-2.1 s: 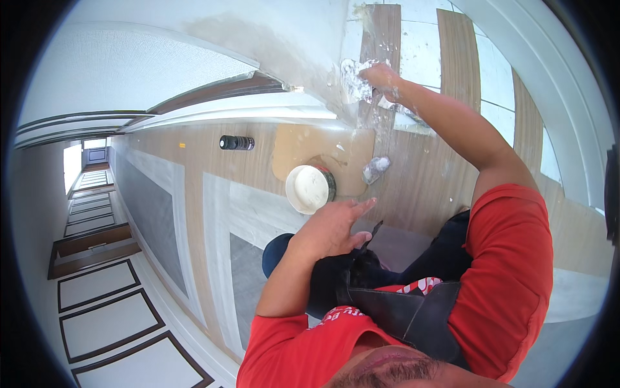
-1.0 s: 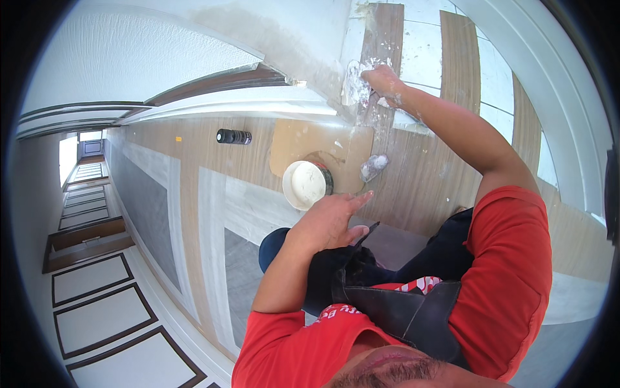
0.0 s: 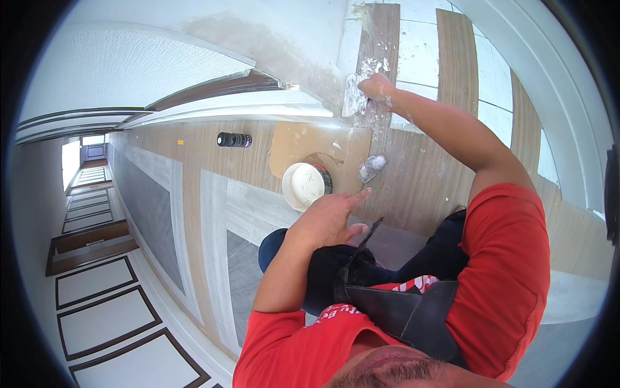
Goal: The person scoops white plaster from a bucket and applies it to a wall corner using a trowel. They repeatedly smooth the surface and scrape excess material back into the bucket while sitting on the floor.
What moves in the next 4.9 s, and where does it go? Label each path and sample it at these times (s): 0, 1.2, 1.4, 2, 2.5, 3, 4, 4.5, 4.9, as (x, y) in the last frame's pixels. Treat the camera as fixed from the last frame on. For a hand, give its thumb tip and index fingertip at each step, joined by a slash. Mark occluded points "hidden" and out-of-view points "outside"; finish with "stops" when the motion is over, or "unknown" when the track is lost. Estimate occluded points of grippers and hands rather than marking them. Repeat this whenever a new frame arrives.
wide plaster-covered scraper trowel: (355, 94) (353, 90) (351, 93) (332, 71) (381, 133) (307, 170) (338, 190) (333, 182) (341, 176)
left hand: (360, 228)/(365, 190) (358, 228)/(363, 188) (359, 229)/(364, 190) (363, 231)/(368, 191) (362, 239)/(368, 200) (351, 255)/(354, 221) (284, 182)/(278, 184) (290, 187)/(304, 192) (289, 185)/(302, 188)
right hand: (358, 85)/(362, 91) (358, 84)/(362, 89) (355, 85)/(360, 90) (328, 61)/(339, 70) (374, 122)/(381, 121) (313, 168)/(311, 162) (361, 190)/(340, 191) (359, 185)/(333, 185) (364, 181)/(342, 182)

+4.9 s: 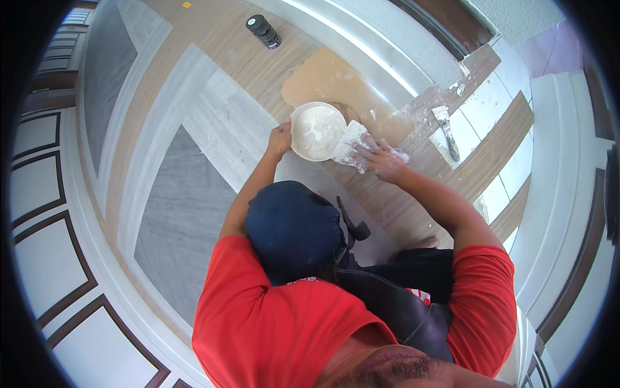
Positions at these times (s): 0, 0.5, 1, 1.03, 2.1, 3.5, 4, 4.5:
wide plaster-covered scraper trowel: (353, 145) (341, 119) (359, 141) (361, 141) (353, 140) (432, 111) (432, 64) (456, 87)
small bucket of white plaster: (318, 131) (316, 131) (318, 131) (317, 131) (335, 133) (325, 132) stops
left hand: (288, 118)/(295, 128) (287, 118)/(294, 127) (288, 119)/(294, 127) (286, 119)/(291, 128) (315, 116)/(310, 109) (278, 107)/(267, 109) (408, 228)/(427, 190) (396, 203)/(402, 174)
right hand: (371, 164)/(351, 152) (350, 125)/(349, 122) (366, 138)/(370, 131) (367, 138)/(371, 130) (355, 130)/(357, 127) (451, 120)/(447, 113) (447, 61)/(441, 56) (470, 94)/(468, 91)

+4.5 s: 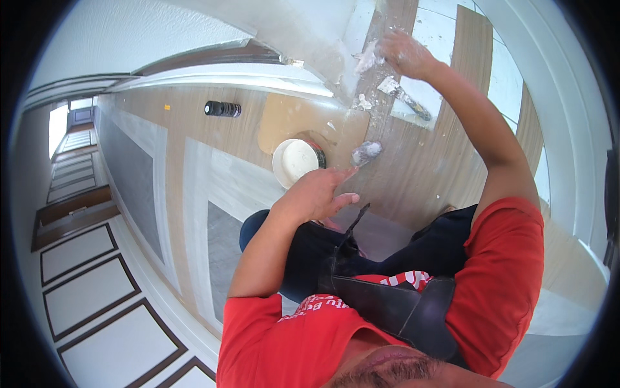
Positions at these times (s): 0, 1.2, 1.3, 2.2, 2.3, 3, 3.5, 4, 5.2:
wide plaster-covered scraper trowel: (369, 57) (365, 24) (365, 22) (359, 83) (357, 82) (366, 77) (350, 73) (371, 81) (357, 81)
right hand: (387, 54)/(383, 53) outside (391, 20)/(385, 16) (380, 89)/(374, 92) (376, 88)/(369, 92) (384, 72)/(375, 73) (363, 54)/(355, 53) (384, 83)/(383, 84) (374, 77)/(365, 75)

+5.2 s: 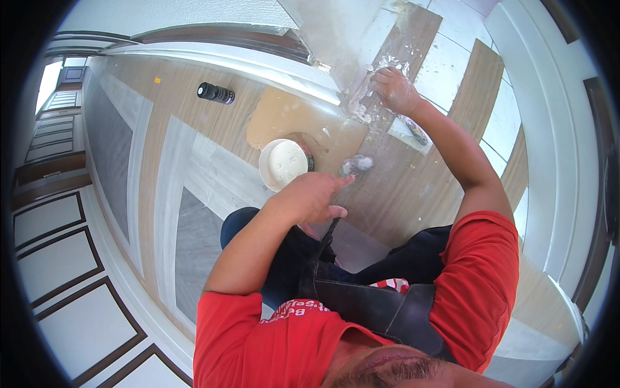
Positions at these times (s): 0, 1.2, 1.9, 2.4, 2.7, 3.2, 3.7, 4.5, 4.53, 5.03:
wide plaster-covered scraper trowel: (363, 92) (367, 102) (362, 99) (361, 80) (378, 68) (363, 78) (379, 87) (370, 37) (370, 34) (443, 42)
left hand: (339, 213)/(348, 178) (333, 218)/(341, 182) (335, 218)/(345, 182) (336, 221)/(347, 184) (329, 224)/(342, 187) (327, 224)/(340, 187) (340, 248)/(366, 205) (313, 251)/(331, 208) (315, 252)/(332, 208) (270, 215)/(271, 172)
right hand: (382, 92)/(373, 89) (381, 108)/(379, 108) (378, 101)/(371, 97) (379, 70)/(375, 66) (388, 68)/(386, 59) (370, 71)/(371, 61) (396, 83)/(392, 78) (403, 41)/(396, 35) (404, 37)/(398, 32) (449, 57)/(456, 52)

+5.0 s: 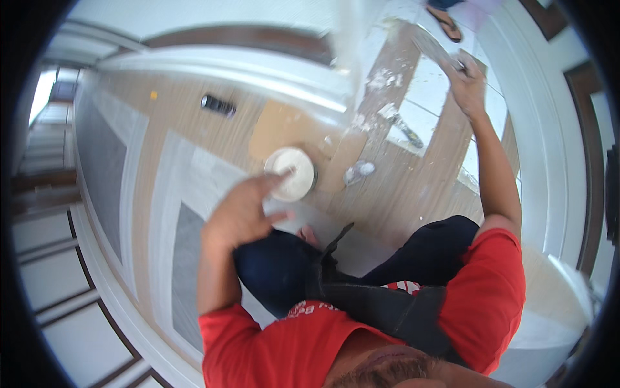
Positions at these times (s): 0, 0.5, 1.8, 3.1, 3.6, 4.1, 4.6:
wide plaster-covered scraper trowel: (438, 51) (316, 160) (303, 161) stops
narrow putty knife with dark handle: (401, 125) (401, 125) (398, 122) (375, 123) (376, 122) (383, 130) (369, 145)
left hand: (288, 213)/(290, 170) (266, 166)/(268, 167) (290, 159)/(286, 137) (357, 192)/(350, 155) (355, 194)/(347, 159) (352, 199)/(344, 166) (352, 203)/(341, 170)
right hand: (442, 65)/(448, 61) (322, 151)/(326, 143) (404, 139)/(406, 124) (386, 138)/(379, 134) (389, 136)/(378, 128) (395, 149)/(388, 133) (390, 158)/(378, 145)

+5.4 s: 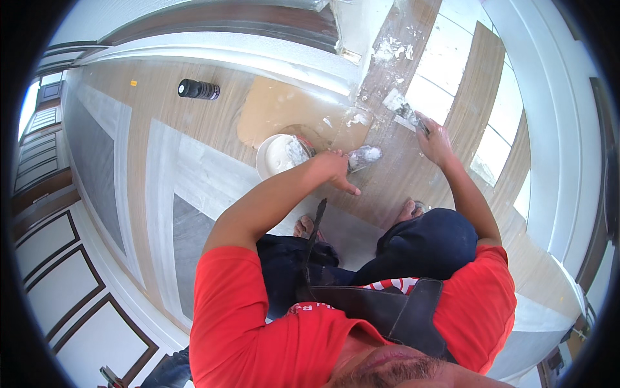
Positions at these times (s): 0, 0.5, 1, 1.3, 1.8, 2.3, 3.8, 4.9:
narrow putty knife with dark handle: (406, 112) (383, 110) (380, 97) (384, 92) (379, 136) (400, 118) (379, 103) (379, 105)
right hand: (417, 130)/(415, 112) (399, 124)/(390, 112) (396, 110)/(384, 98) (398, 107)/(392, 94) (400, 146)/(386, 134) (418, 133)/(408, 119) (388, 114)/(386, 101) (389, 115)/(387, 102)

